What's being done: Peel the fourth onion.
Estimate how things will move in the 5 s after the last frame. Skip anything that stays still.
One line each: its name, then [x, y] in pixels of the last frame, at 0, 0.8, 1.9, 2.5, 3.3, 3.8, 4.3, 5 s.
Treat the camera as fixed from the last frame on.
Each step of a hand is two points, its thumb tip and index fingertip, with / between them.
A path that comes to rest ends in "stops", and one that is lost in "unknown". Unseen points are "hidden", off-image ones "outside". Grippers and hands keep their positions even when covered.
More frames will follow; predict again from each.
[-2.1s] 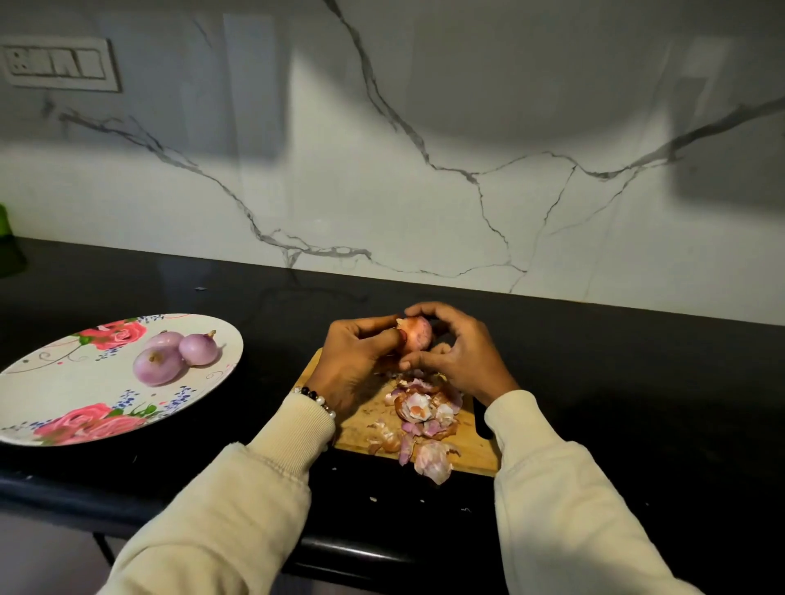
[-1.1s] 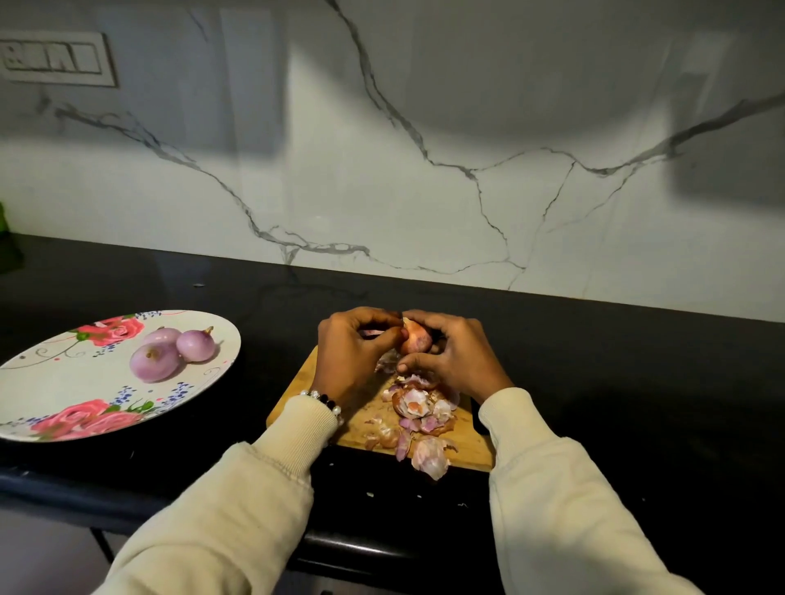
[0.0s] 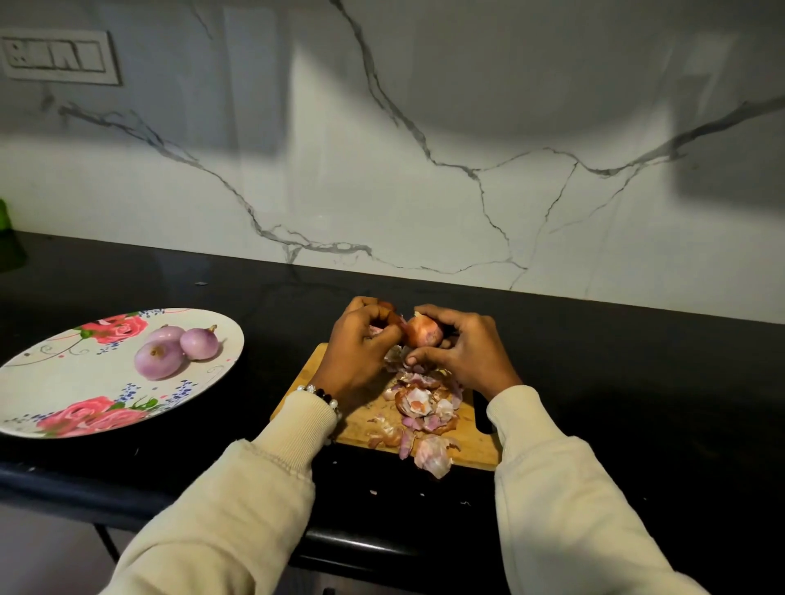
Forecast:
left hand: [401, 326]/[408, 330] [405, 339]/[414, 331] [406, 338]/[414, 334] [407, 328]/[409, 316] [411, 334]/[409, 306] [405, 331]/[409, 325] [402, 335]/[411, 327] [401, 339]/[413, 333]
right hand: [409, 360]/[417, 307] [408, 365]/[411, 317] [410, 369]/[410, 320] [409, 360]/[410, 311] [424, 324]/[423, 303] [416, 346]/[428, 304] [410, 349]/[414, 302] [409, 351]/[413, 307]

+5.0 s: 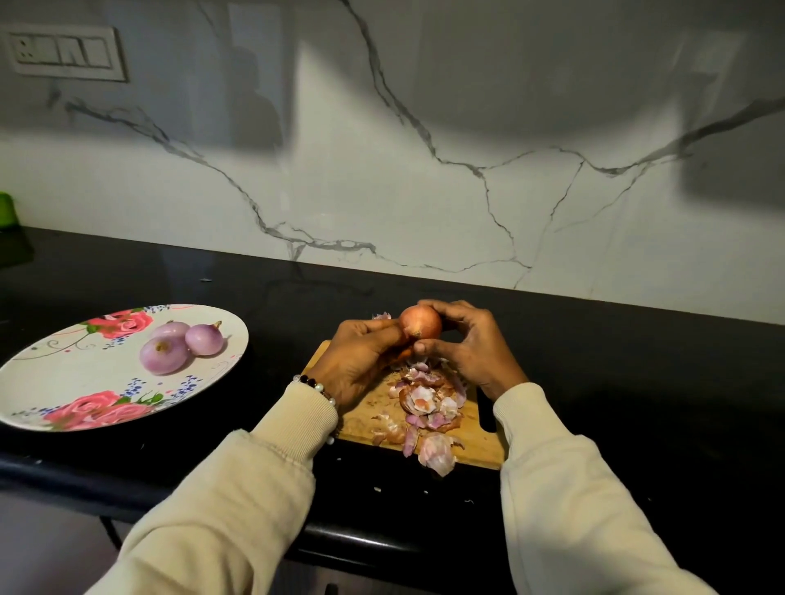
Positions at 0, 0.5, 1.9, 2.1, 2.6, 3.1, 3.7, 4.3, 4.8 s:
red onion with papery skin: [421, 324] [421, 322] [419, 324] [425, 321] [424, 322] [417, 326] [433, 314] [427, 320] [429, 323]
left hand: [406, 337]/[417, 331] [405, 333]/[415, 335] [402, 340]/[411, 324] [389, 326]/[396, 319] [407, 333]/[408, 350] [401, 340]/[400, 350] [383, 318]/[386, 324] [400, 337]/[406, 336] [402, 315]/[400, 295]
right hand: [413, 349]/[417, 305] [414, 348]/[419, 305] [411, 349]/[419, 309] [417, 345]/[426, 306] [419, 346]/[424, 303] [413, 349]/[416, 303] [422, 326]/[431, 302] [419, 335]/[427, 304] [426, 335]/[422, 312]

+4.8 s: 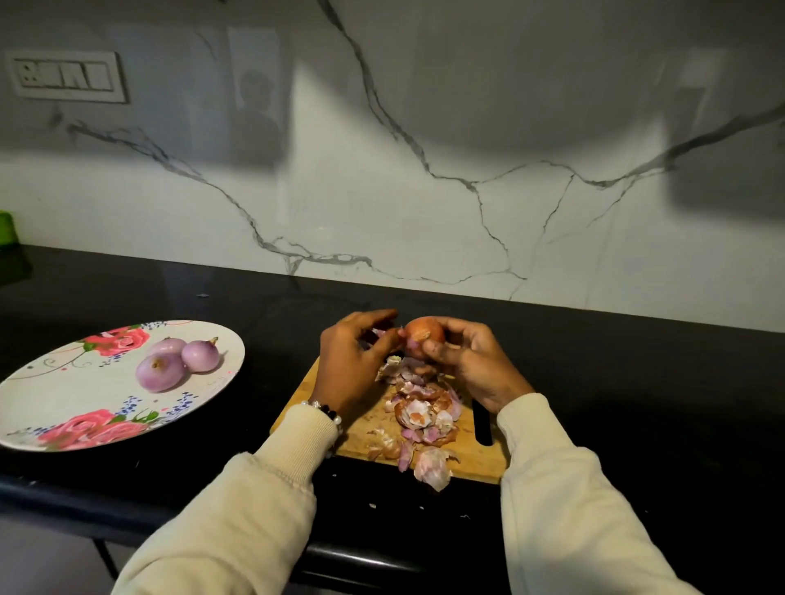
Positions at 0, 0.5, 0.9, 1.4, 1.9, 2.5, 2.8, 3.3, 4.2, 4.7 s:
left hand: [397, 328]/[395, 309] [400, 341]/[402, 328] [388, 338]/[397, 325] [397, 341]/[400, 338] [402, 337]/[404, 320] [398, 344]/[401, 337] [392, 341]/[392, 337] [399, 343]/[401, 335] [393, 342]/[386, 347] [403, 335]/[402, 327]

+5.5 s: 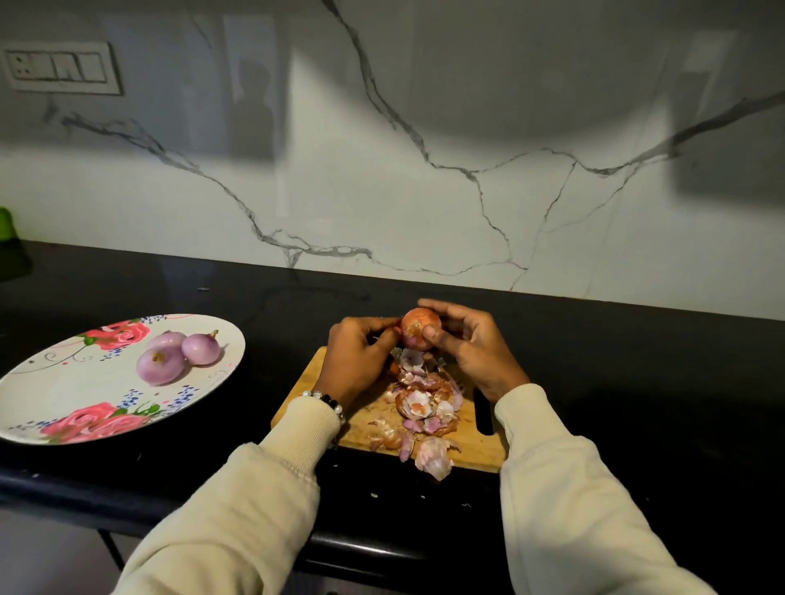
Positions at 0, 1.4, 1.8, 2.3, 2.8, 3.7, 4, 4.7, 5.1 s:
left hand: [394, 329]/[403, 319] [399, 330]/[405, 316] [393, 320]/[401, 312] [396, 328]/[400, 314] [393, 331]/[398, 312] [392, 331]/[395, 330] [382, 327]/[383, 328] [406, 326]/[406, 313] [404, 334]/[411, 329]
right hand: [423, 330]/[419, 303] [422, 331]/[416, 305] [426, 327]/[418, 304] [423, 331]/[415, 306] [418, 332]/[412, 306] [424, 324]/[420, 299] [428, 318]/[424, 294] [434, 318]/[427, 296] [423, 325]/[419, 298]

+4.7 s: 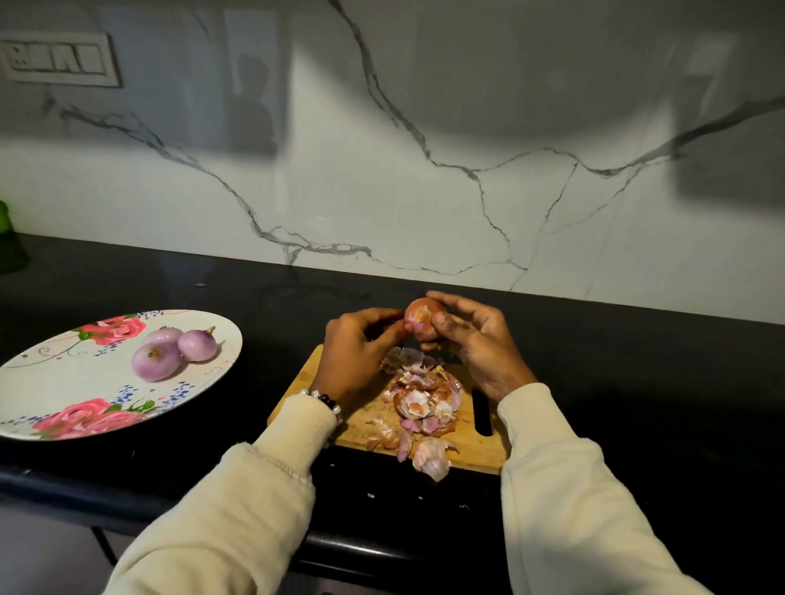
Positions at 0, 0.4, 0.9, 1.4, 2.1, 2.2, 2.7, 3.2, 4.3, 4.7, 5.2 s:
left hand: [405, 325]/[406, 312] [403, 333]/[410, 328] [390, 331]/[402, 325] [394, 333]/[404, 325] [393, 333]/[403, 322] [394, 332]/[404, 326] [412, 338]/[419, 327] [412, 335]/[420, 328] [408, 342]/[413, 326] [405, 345]/[414, 329] [402, 340]/[413, 331]
right hand: [433, 317]/[426, 295] [422, 324]/[418, 297] [423, 325]/[419, 299] [423, 325]/[420, 298] [430, 321]/[420, 303] [432, 320]/[421, 304] [423, 326]/[419, 303] [426, 322]/[420, 305] [417, 332]/[416, 307] [424, 327]/[418, 306] [424, 326]/[419, 307]

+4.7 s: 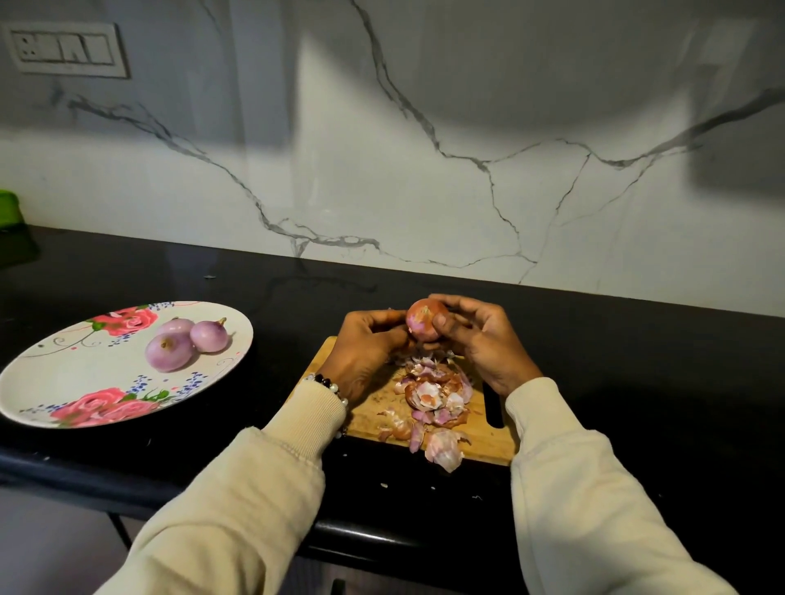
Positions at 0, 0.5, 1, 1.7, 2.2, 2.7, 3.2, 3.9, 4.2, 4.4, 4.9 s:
left hand: [416, 337]/[425, 321] [413, 332]/[424, 324] [404, 333]/[417, 326] [404, 332]/[407, 344] [401, 324]/[406, 342] [405, 319]/[412, 322] [412, 330]/[419, 327] [404, 342]/[411, 332] [398, 328]/[405, 329] [405, 308]/[413, 326] [417, 330]/[422, 324]
right hand: [435, 319]/[429, 298] [435, 319]/[429, 299] [437, 317]/[431, 297] [429, 322]/[429, 297] [431, 315]/[430, 292] [447, 308]/[439, 289] [429, 321]/[427, 294] [421, 330]/[421, 298] [442, 315]/[432, 293] [448, 312]/[435, 293] [441, 317]/[427, 299]

